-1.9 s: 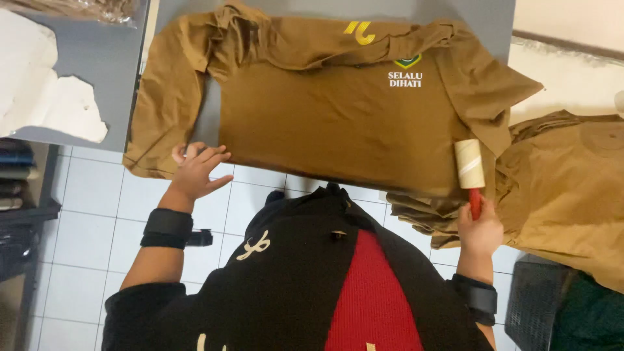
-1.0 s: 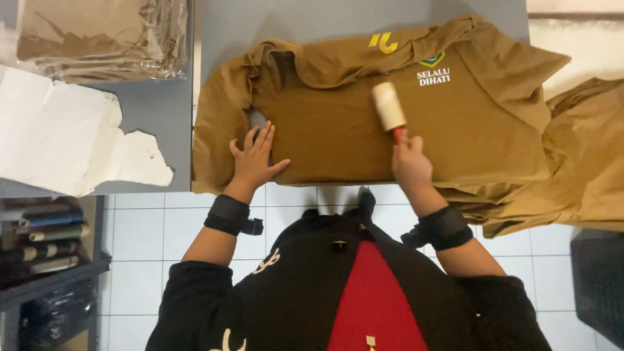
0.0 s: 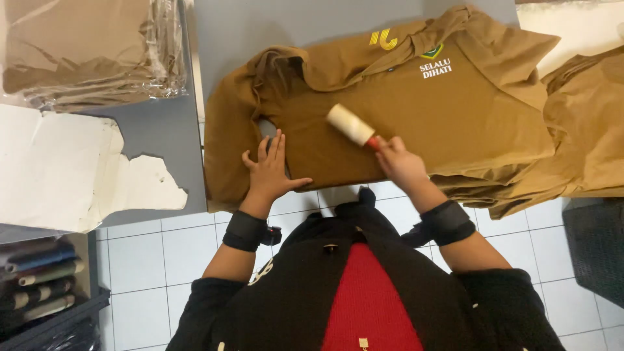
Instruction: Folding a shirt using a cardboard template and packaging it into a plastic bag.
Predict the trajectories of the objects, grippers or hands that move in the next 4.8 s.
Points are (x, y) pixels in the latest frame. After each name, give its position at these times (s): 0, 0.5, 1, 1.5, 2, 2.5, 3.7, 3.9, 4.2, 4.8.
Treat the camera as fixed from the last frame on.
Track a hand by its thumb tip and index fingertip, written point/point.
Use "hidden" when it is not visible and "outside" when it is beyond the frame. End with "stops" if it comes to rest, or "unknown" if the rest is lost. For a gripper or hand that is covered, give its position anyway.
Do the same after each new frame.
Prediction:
brown long-sleeve printed shirt: (375, 112) (378, 114) (402, 92) (384, 93) (396, 120) (364, 151) (359, 148) (358, 145) (357, 148) (358, 143)
lint roller with red handle: (359, 131) (599, 97) (511, 36) outside outside (471, 136) (376, 144) (451, 135) (335, 138) (385, 124)
left hand: (310, 183)/(280, 137) (294, 175)/(270, 132) (290, 92)/(289, 58) (266, 49)/(269, 46) (251, 154)/(247, 144) (281, 184)/(270, 148) (300, 183)/(279, 143) stops
right hand: (380, 156)/(380, 139) (557, 123)/(584, 129) (499, 87)/(526, 64) (559, 20)/(573, 11) outside (482, 162)/(491, 151) (387, 171)/(388, 167) (436, 154)/(440, 150) (354, 159)/(353, 152) (386, 156)/(388, 146)

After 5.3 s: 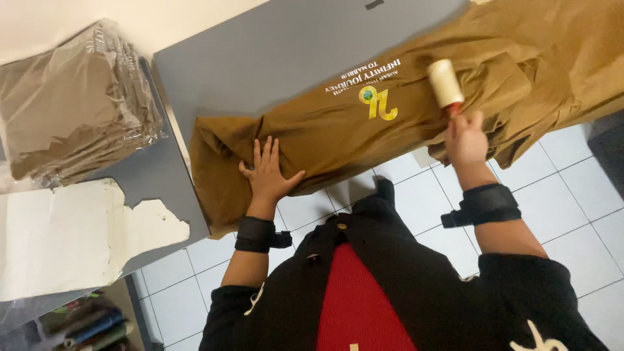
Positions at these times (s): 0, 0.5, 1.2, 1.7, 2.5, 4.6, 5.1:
brown long-sleeve printed shirt: (361, 112) (369, 116) (374, 123) (372, 131) (394, 115) outside (369, 62)
lint roller with red handle: (449, 93) (441, 97) outside outside outside stops
left hand: (303, 173)/(275, 140) (307, 177)/(281, 143) (303, 178)/(283, 150) (302, 182)/(282, 156) (301, 189)/(292, 178) unknown
right hand: (446, 125)/(449, 118) (465, 122)/(464, 113) outside outside (523, 102)/(517, 86) (475, 132)/(469, 117) (312, 182)/(308, 175)

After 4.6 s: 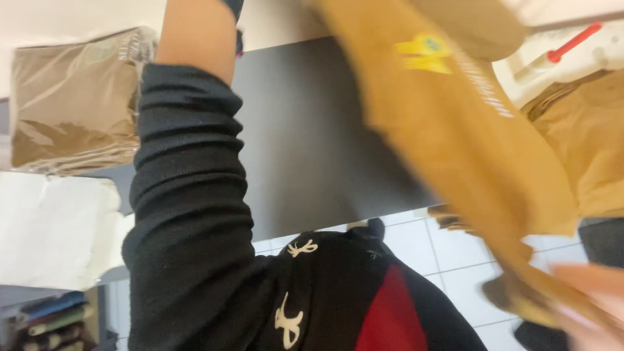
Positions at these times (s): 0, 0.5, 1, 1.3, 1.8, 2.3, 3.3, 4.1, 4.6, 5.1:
brown long-sleeve printed shirt: (458, 127) (391, 147) (379, 145) (376, 145) (374, 146) (363, 151) (386, 141) (385, 143) (413, 146) (396, 154)
right hand: (510, 302)/(506, 283) (313, 261)/(311, 250) (523, 186)/(546, 170) (530, 204)/(543, 201) (511, 147)/(511, 139) (477, 106)/(476, 101) (540, 29)/(560, 14) (504, 134)/(516, 126) (588, 120)/(599, 109) (474, 61)/(473, 42)

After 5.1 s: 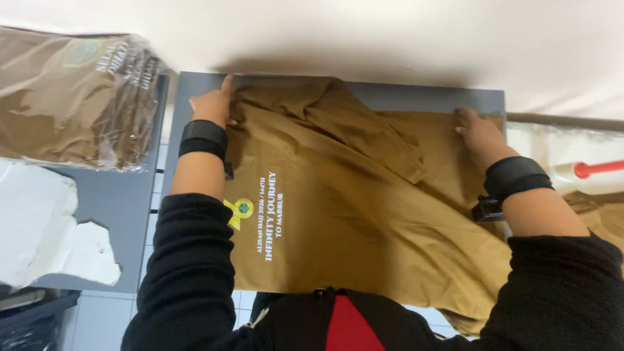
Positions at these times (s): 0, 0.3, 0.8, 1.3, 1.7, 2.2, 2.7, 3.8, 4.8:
brown long-sleeve printed shirt: (356, 200) (363, 200) (348, 194) (313, 220) (308, 226) (317, 222) (332, 215) (318, 221) (306, 217)
lint roller with red handle: (579, 171) (579, 171) (579, 171) (579, 171) (579, 171) (579, 171) (578, 243) (363, 272) (352, 268)
left hand: (233, 126)/(228, 76) (247, 113)/(240, 98) (236, 97)/(211, 59) (204, 230)/(176, 195) (200, 236)/(173, 197) (196, 254)/(181, 216) (198, 277)/(177, 248) (203, 268)/(196, 233) (191, 275)/(191, 256)
right hand: (460, 127)/(464, 107) (469, 130)/(474, 125) (463, 120)/(483, 101) (423, 269)/(430, 237) (421, 278)/(429, 245) unknown

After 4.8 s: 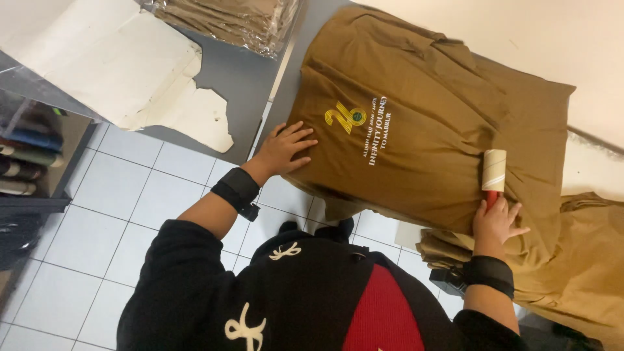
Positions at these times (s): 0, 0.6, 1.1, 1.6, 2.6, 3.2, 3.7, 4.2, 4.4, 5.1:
brown long-sleeve printed shirt: (429, 141) (441, 141) (436, 147) (424, 149) (416, 142) (431, 139) (438, 137) (425, 136) (416, 138) (389, 127)
lint roller with red handle: (493, 180) (409, 185) (505, 227) (469, 206) (555, 221) (495, 159) (413, 128) (406, 145) (509, 171) (604, 197)
left hand: (308, 161)/(315, 142) (312, 178)/(320, 140) (310, 176)/(319, 141) (314, 171)/(323, 137) (314, 170)/(324, 143) (319, 162)/(326, 136) (320, 157)/(328, 136) (304, 148)/(308, 130) (304, 148)/(306, 133) (292, 156)/(304, 146)
right hand: (483, 200)/(502, 194) (410, 214)/(416, 204) (487, 240)/(496, 236) (454, 228)/(462, 222) (520, 240)/(533, 230) (465, 181)/(478, 167) (401, 160)/(403, 141) (405, 178)/(403, 157) (486, 199)/(496, 182) (598, 201)/(597, 196)

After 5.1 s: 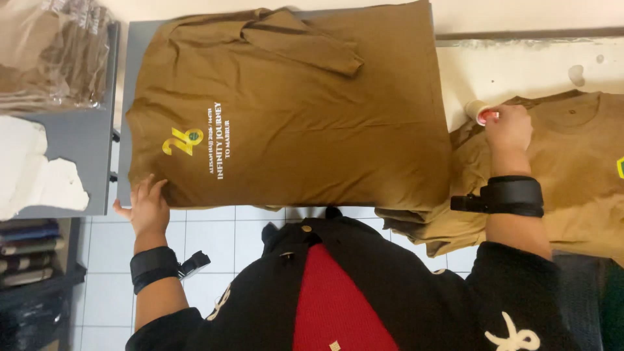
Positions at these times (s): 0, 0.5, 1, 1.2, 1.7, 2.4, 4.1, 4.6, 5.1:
brown long-sleeve printed shirt: (293, 117) (296, 109) (296, 109) (296, 109) (289, 127) (282, 133) (272, 112) (286, 113) (299, 113)
lint roller with red handle: (482, 113) (498, 94) (433, 78) (433, 78) (433, 78) (433, 78) (433, 78) hidden hidden
white cardboard folding template: (29, 171) (29, 171) (29, 171) (29, 171) (29, 171) (29, 171) (29, 171) (29, 171) outside
left hand: (156, 198)/(166, 183) (168, 215)/(176, 203) (102, 142)/(106, 135) (110, 85)/(115, 73) (148, 10)/outside outside (151, 181)/(131, 156) (64, 196)/(49, 181) (45, 245)/(23, 213)
right hand: (491, 116)/(490, 111) (505, 97)/(551, 61) (405, 61)/(408, 44) (394, 34)/(398, 16) (384, 28)/(407, 9) (382, 28)/(402, 15) (357, 170)/(381, 141) unknown

